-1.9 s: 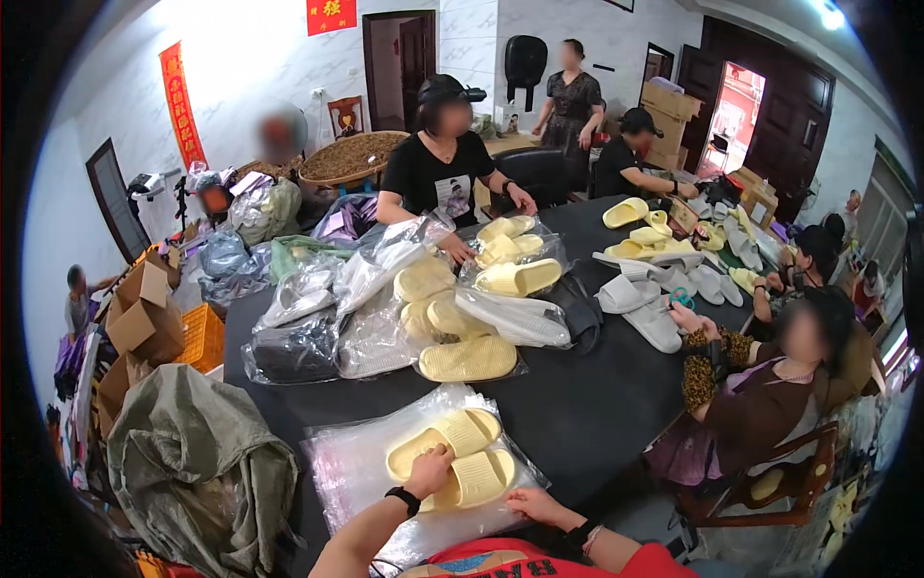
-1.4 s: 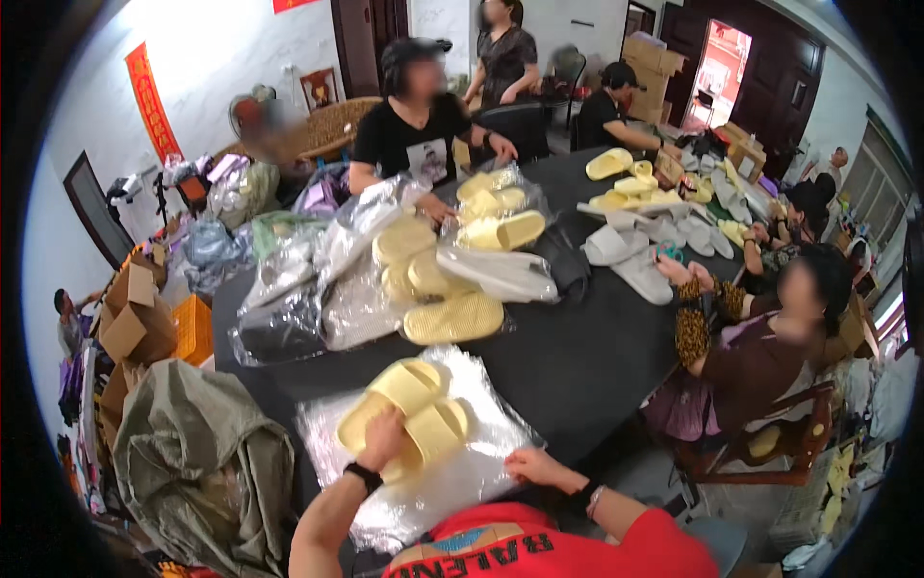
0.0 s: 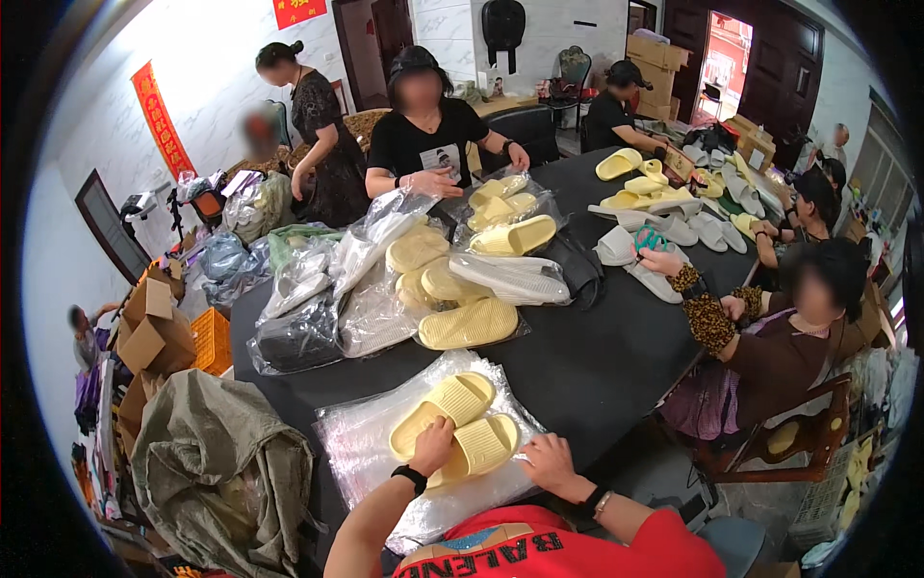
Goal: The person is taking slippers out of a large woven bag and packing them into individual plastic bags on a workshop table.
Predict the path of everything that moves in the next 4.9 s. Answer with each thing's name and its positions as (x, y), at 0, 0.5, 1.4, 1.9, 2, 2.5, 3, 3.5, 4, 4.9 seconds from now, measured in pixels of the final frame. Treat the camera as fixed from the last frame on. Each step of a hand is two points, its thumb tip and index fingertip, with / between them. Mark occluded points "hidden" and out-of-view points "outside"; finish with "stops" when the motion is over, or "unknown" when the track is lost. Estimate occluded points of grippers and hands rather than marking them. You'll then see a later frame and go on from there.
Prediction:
pair of yellow slippers: (456, 431) (455, 430) (387, 442) (488, 411) (513, 361) (621, 265) stops
pair of yellow slippers: (468, 321) (468, 321) (468, 321) (468, 321) (468, 321) (468, 321) (468, 321) (468, 321) (463, 320) (357, 396)
clear plastic bag: (471, 322) (471, 322) (471, 322) (471, 322) (471, 322) (471, 322) (471, 322) (471, 322) (468, 322) (369, 368)
left hand: (452, 437)/(450, 428) (452, 438)/(450, 431) (377, 458)/(372, 440) (451, 438)/(453, 424) (429, 436)/(430, 424) (395, 476)/(395, 469) (375, 489)/(345, 473) (390, 396)/(381, 375) (416, 310)/(409, 308) (337, 282)/(354, 269)
right hand: (521, 465)/(526, 451) (484, 479)/(490, 437) (448, 470)/(460, 415) (533, 428)/(529, 400) (562, 383)/(563, 355) (542, 337)/(541, 328) (487, 433)/(485, 402) (504, 464)/(496, 434) (495, 488)/(484, 461) (459, 453)/(471, 399)

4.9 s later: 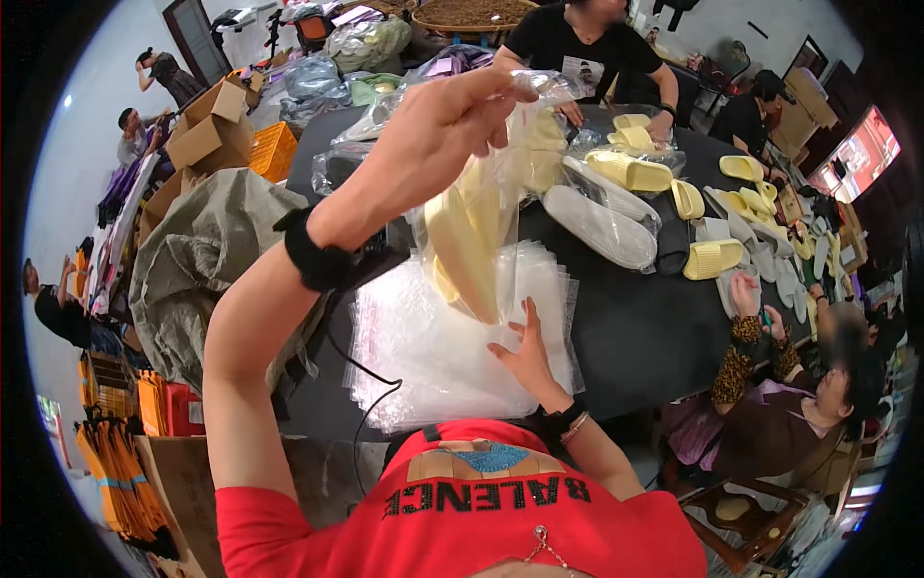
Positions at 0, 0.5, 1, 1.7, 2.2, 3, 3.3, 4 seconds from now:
pair of yellow slippers: (465, 238) (475, 307) (480, 340) (483, 343) (485, 341) (486, 342) (480, 340) (349, 314)
clear plastic bag: (471, 217) (473, 287) (470, 329) (467, 345) stops
left hand: (509, 101)/(528, 100) (393, 232)/(371, 143) (421, 342)/(406, 310) (415, 374)/(416, 346) (376, 382)/(385, 364) (454, 350)/(474, 327) (478, 347)/(475, 337) (330, 319)/(334, 311)
right hand: (491, 349)/(529, 300) (578, 309)/(565, 293) (542, 348)/(554, 335) (553, 338)/(559, 324) (553, 335)/(557, 322) (550, 377)/(554, 363) (545, 379)/(549, 361) (553, 382)/(554, 378)

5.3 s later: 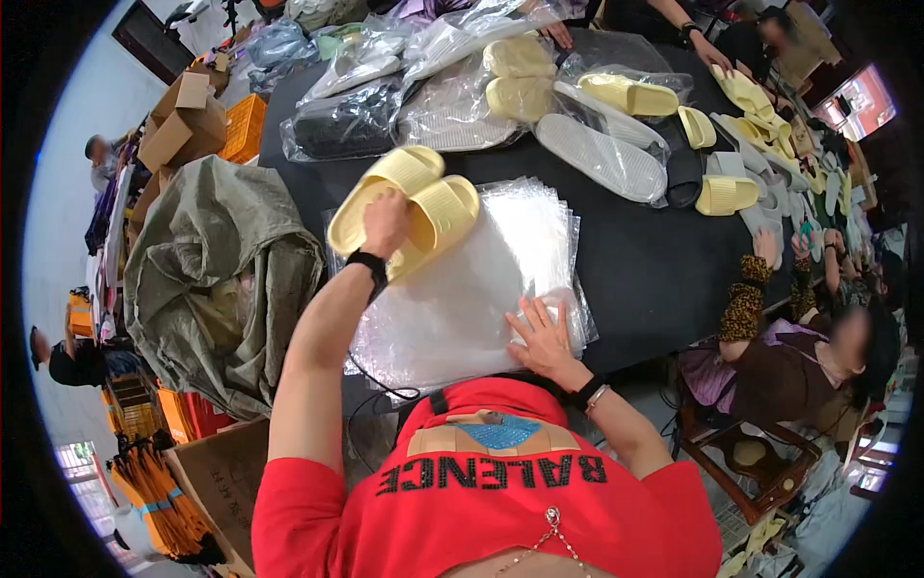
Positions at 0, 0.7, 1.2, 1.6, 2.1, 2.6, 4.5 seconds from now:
pair of yellow slippers: (406, 211) (444, 312) (446, 299) (380, 267) (520, 279) (718, 167) (723, 179)
left hand: (410, 209)/(401, 207) (446, 321)/(440, 313) (443, 304)/(437, 298) (376, 276)/(374, 264) (490, 297)/(499, 276) (434, 309)/(438, 294) (413, 254)/(401, 228)
right hand: (513, 343)/(514, 314) (556, 296)/(573, 265) (521, 334)/(530, 299) (511, 329)/(523, 286) (565, 311)/(567, 280) (706, 204)/(734, 207) (525, 275)/(545, 246)

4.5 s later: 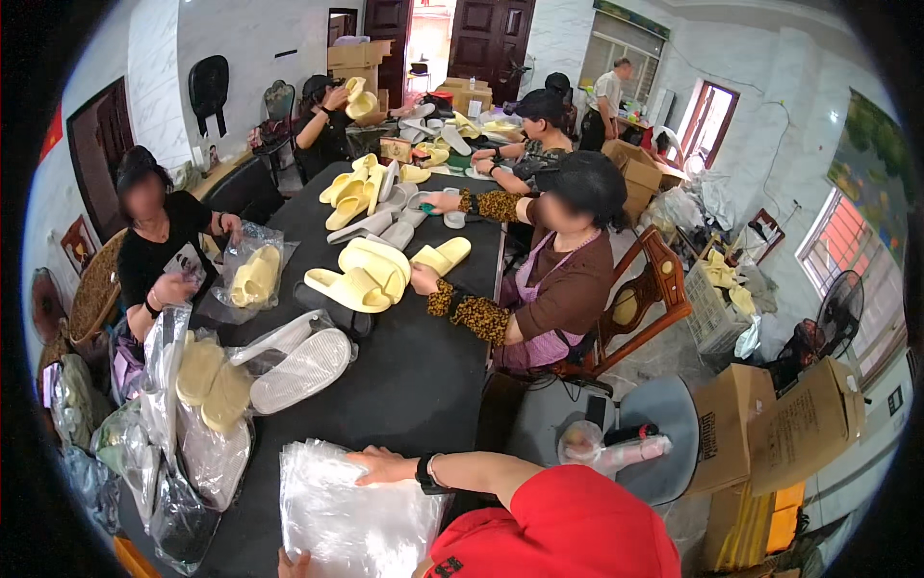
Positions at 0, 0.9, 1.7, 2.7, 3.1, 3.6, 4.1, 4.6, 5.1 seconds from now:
pair of yellow slippers: (212, 383) (212, 383) (212, 383) (212, 383) (211, 385) (199, 440) (303, 504) (353, 539) (355, 531)
clear plastic bag: (212, 386) (212, 386) (212, 386) (212, 386) (211, 391) (187, 433) (299, 502) (358, 551) (363, 546)
left hand: (307, 554)/(284, 547) (395, 572)/(355, 559) outside (227, 466)/(186, 452) (199, 432)/(196, 431) (111, 401)/(110, 393) outside/(237, 574) outside outside
right hand: (362, 486)/(347, 456) (398, 514)/(373, 499) (411, 528)/(376, 515) (420, 500)/(399, 473) (423, 503)/(401, 474) (403, 494)/(384, 472) (345, 460)/(328, 494) (380, 471)/(374, 466) (377, 478)/(373, 475)

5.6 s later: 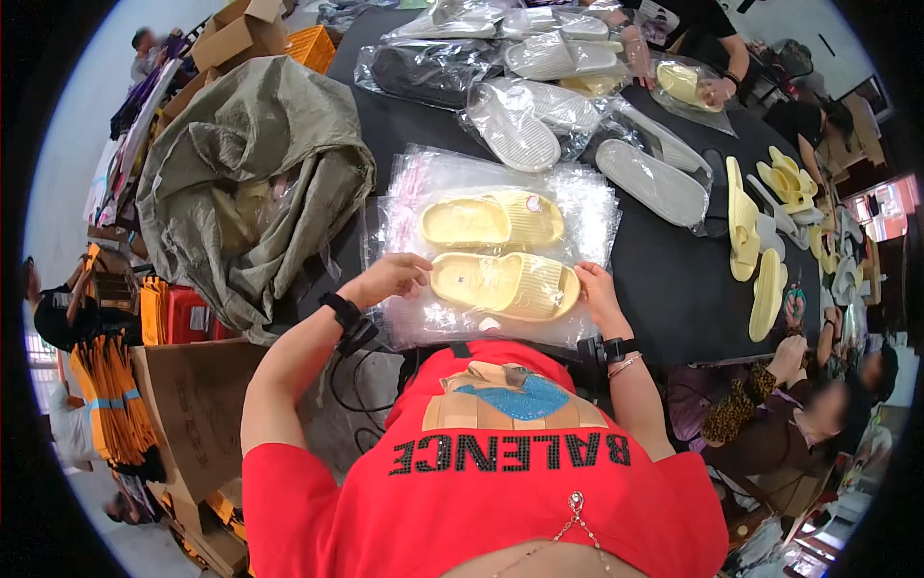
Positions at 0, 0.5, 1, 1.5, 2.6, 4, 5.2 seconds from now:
pair of yellow slippers: (498, 253) (504, 259) (490, 261) (370, 247) (465, 243) (474, 240) (499, 257)
clear plastic bag: (484, 260) (487, 264) (484, 265) (498, 264) (516, 256) (506, 269) (521, 261)
left hand: (420, 266)/(430, 260) (490, 265)/(501, 237) (490, 269)/(499, 255) (360, 249)/(358, 238) (460, 250)/(459, 242) (462, 243)/(466, 234) (470, 262)/(485, 251)
right hand: (579, 265)/(576, 267) (567, 259)/(562, 260) (575, 254)/(572, 257) (597, 259)/(593, 263) (587, 211)/(587, 213) (594, 294)/(605, 273) (558, 292)/(581, 252)

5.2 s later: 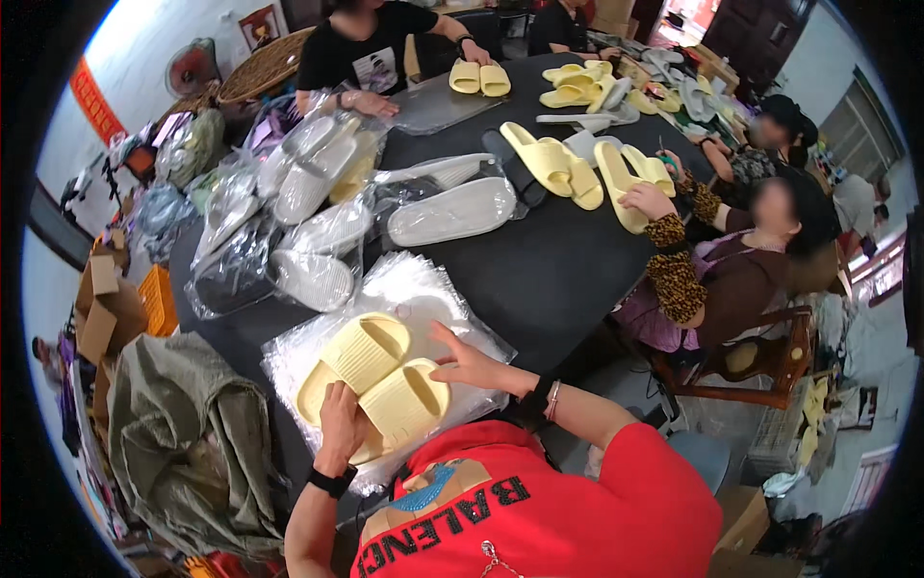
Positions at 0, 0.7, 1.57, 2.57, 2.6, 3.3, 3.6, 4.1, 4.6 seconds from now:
pair of yellow slippers: (372, 387) (484, 180) (536, 138) stops
bagged pair of white slippers: (446, 199) (446, 199) (439, 196) (377, 256) (375, 261) (377, 380) (373, 382) (375, 375) (381, 369)
left hand: (359, 405)/(361, 390) (344, 366)/(340, 353) (326, 436)/(324, 430) (325, 353)/(280, 324) (311, 358)/(277, 330) (311, 435)/(316, 428) (305, 419)/(310, 405) (363, 404)/(352, 374) (387, 384)/(377, 361)
right hand: (435, 375)/(433, 327) (534, 210)/(544, 177) (482, 197)/(484, 204) (499, 213)/(476, 213) (498, 217)/(474, 218) (461, 330)/(461, 309) (468, 330)/(469, 309) (470, 333)/(474, 320) (473, 343)/(475, 340)

